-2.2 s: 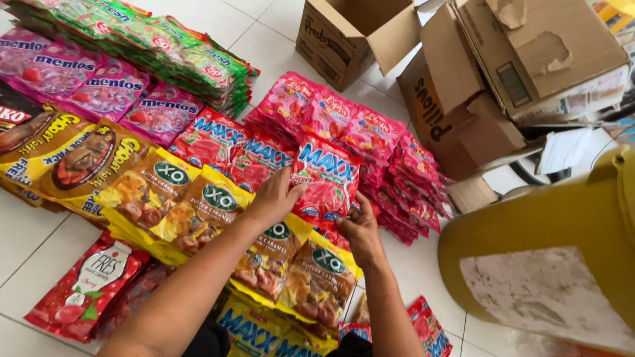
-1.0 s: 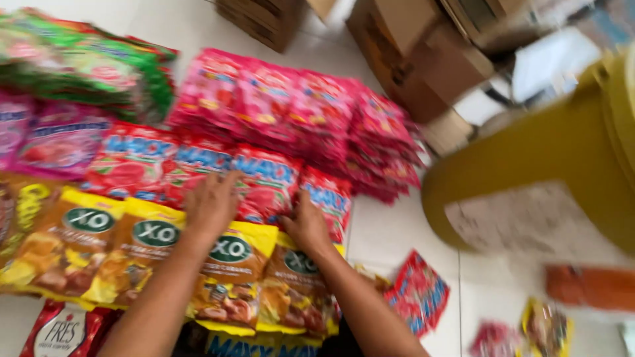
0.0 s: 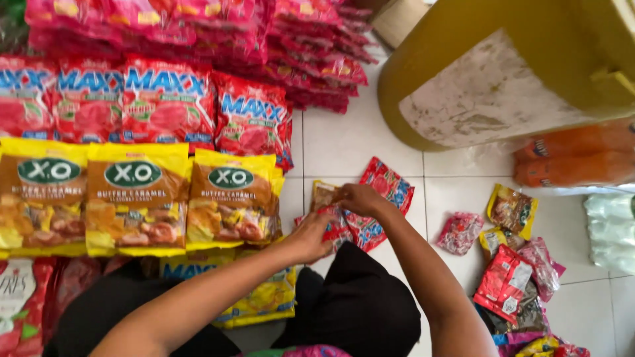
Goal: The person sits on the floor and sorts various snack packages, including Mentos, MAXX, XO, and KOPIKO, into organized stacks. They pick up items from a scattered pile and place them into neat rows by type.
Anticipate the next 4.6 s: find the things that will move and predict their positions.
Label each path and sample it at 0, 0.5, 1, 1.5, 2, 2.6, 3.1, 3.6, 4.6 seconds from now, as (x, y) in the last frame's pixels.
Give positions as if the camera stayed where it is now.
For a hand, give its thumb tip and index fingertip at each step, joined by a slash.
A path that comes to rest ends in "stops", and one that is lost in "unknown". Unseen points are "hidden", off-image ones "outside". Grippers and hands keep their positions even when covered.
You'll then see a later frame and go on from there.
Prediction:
red MAXX cherry candy bag: (332, 228) (336, 223) (353, 195) (346, 148) (199, 77) (164, 104) (183, 72) (142, 63) (100, 54)
left hand: (333, 240)/(333, 215) (323, 228)/(318, 209) (349, 230)/(357, 219) (296, 176)/(276, 147) (169, 131)/(170, 118) (117, 111)/(59, 58) (139, 104)/(125, 81) (76, 78)/(55, 55) (80, 87)/(50, 57)
right hand: (338, 205)/(340, 192) (366, 283)/(363, 264) (362, 204)/(347, 202) (338, 182)/(338, 155) (251, 107)/(266, 74) (193, 122)/(182, 101) (192, 80)/(197, 69) (170, 107)/(173, 63) (128, 79)/(133, 46)

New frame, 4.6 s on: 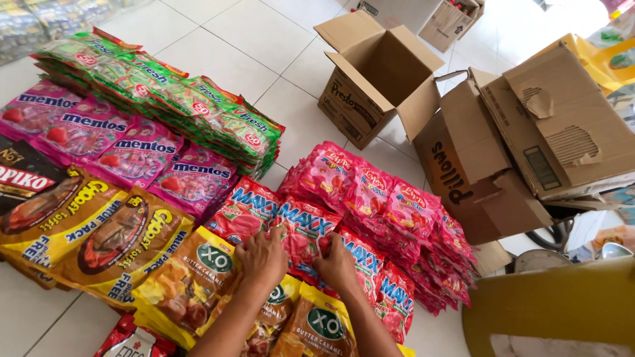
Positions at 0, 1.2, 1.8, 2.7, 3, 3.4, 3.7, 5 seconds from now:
red MAXX cherry candy bag: (303, 233) (270, 225) stops
red MAXX cherry candy bag: outside outside outside outside outside outside outside (299, 296)
left hand: (284, 250)/(279, 226) (341, 283)/(345, 266) outside outside outside outside outside (285, 311)/(254, 263)
right hand: (314, 257)/(327, 238) (376, 285)/(381, 267) outside outside outside outside outside (322, 323)/(331, 289)

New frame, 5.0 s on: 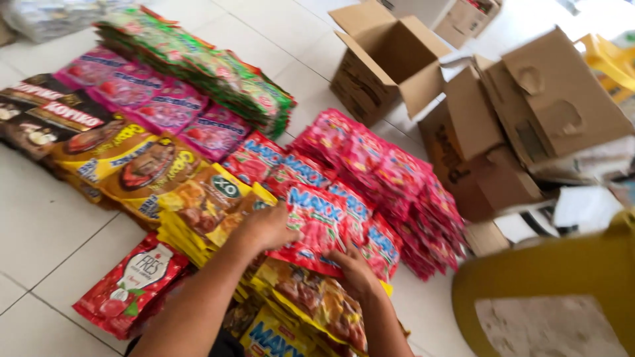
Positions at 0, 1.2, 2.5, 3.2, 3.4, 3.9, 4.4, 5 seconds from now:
red MAXX cherry candy bag: (312, 228) (340, 215) (348, 218) stops
left hand: (300, 235)/(278, 201) (318, 221)/(309, 188) (326, 229)/(324, 193) (327, 227)/(325, 189) (334, 221)/(336, 190) (380, 281)/(392, 274) outside/(408, 344) outside
right hand: (329, 252)/(338, 235) (338, 248)/(343, 233) (347, 245)/(354, 239) (348, 248)/(365, 249) (360, 251)/(372, 247) (430, 275)/(438, 260) outside/(451, 349) outside

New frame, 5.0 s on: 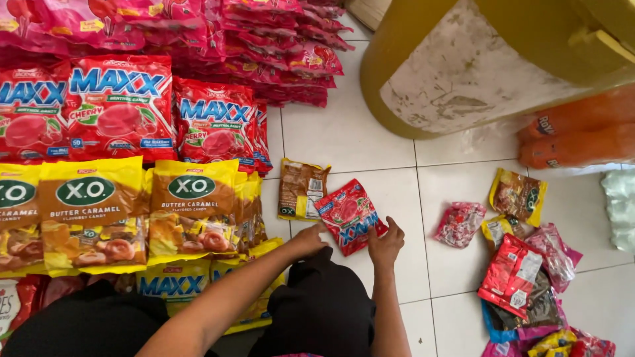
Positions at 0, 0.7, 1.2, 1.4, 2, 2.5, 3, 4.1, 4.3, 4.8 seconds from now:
red MAXX cherry candy bag: (350, 216) (355, 212) (341, 193) (314, 186) (98, 221) outside outside outside outside outside
left hand: (325, 242)/(325, 225) (339, 215)/(359, 191) (333, 193)/(323, 170) (307, 180)/(296, 147) (76, 249)/(43, 166) outside outside outside outside (7, 287)/(21, 230)
right hand: (371, 228)/(391, 218) (363, 221)/(373, 214) (363, 183)/(383, 163) (340, 184)/(332, 167) (133, 252)/(137, 210) outside outside outside/(9, 89) (23, 150)/(29, 123) (263, 201)/(273, 183)

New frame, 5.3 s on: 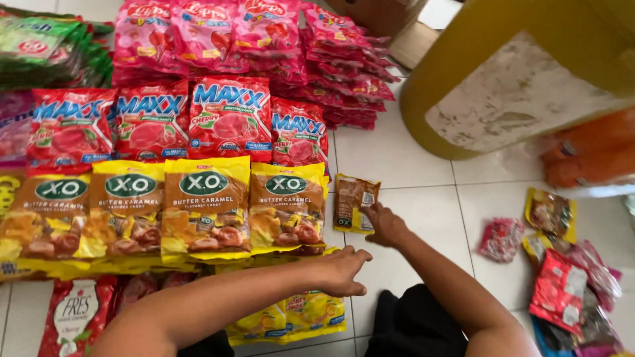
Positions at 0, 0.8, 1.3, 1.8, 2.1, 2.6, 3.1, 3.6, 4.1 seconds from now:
yellow X.O butter caramel bag: (356, 204) (349, 208) (368, 208) (377, 205) (364, 202) (311, 234) (284, 224) (289, 212) (309, 230)
left hand: (363, 293)/(367, 255) (343, 234)/(328, 209) (360, 209)/(339, 194) (378, 207)/(359, 194) (363, 202)/(338, 182) (297, 253)/(262, 187) (267, 244)/(244, 185) (269, 232)/(261, 190) (350, 325)/(372, 315)
right hand: (367, 238)/(363, 209) (369, 223)/(355, 212) (380, 183)/(371, 194) (386, 190)/(371, 185) (380, 190)/(355, 186) (339, 243)/(319, 208) (307, 229)/(304, 206) (305, 218)/(318, 188) (368, 254)/(373, 240)

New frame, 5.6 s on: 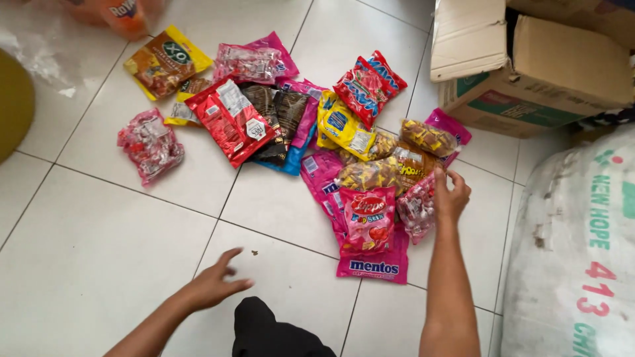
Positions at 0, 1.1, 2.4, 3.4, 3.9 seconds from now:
pink Lipps Pop Stix bag: (368, 220) (212, 289) hidden hidden hidden
clear bag of pink candies: (421, 206) (285, 268) (170, 283) stops
black Kopiko candy bag: hidden (245, 249) (123, 274) stops
pink Mentos bag: (374, 258) (374, 258) (263, 279) (250, 308) (250, 308)
pink Mentos bag: (446, 134) (446, 134) (446, 134) (388, 102) (260, 179)
brown Chooey toffee bag: (409, 167) (409, 167) (262, 215) (279, 214) (279, 214)
clear bag of yellow-brown candies: (429, 138) (429, 138) (429, 138) (364, 150) (248, 226)
clear bag of yellow-brown candies: (370, 176) (370, 176) (370, 176) (370, 176) (86, 272)
clear bag of yellow-brown candies: (375, 148) (375, 148) (375, 148) (375, 148) (237, 258)
yellow MAXX candy bags: (344, 127) (344, 127) (344, 127) (320, 146) (202, 216)
red Fres candy bag: (231, 120) (231, 120) (231, 120) (231, 120) (87, 189)
dark brown candy bags: (278, 121) (278, 121) (278, 121) (272, 119) (138, 208)
yellow X.O butter caramel bag: (186, 103) (186, 103) (186, 103) (186, 103) (138, 129)
left hand: (253, 283)/(238, 250) (202, 276)/(189, 259) (276, 255)/(266, 221) (323, 162)/(321, 128) (198, 260)/(182, 221)
right hand: (436, 169)/(446, 173) (273, 251)/(292, 221) (311, 232)/(306, 227) (375, 139)/(378, 134) (259, 232)/(266, 211)

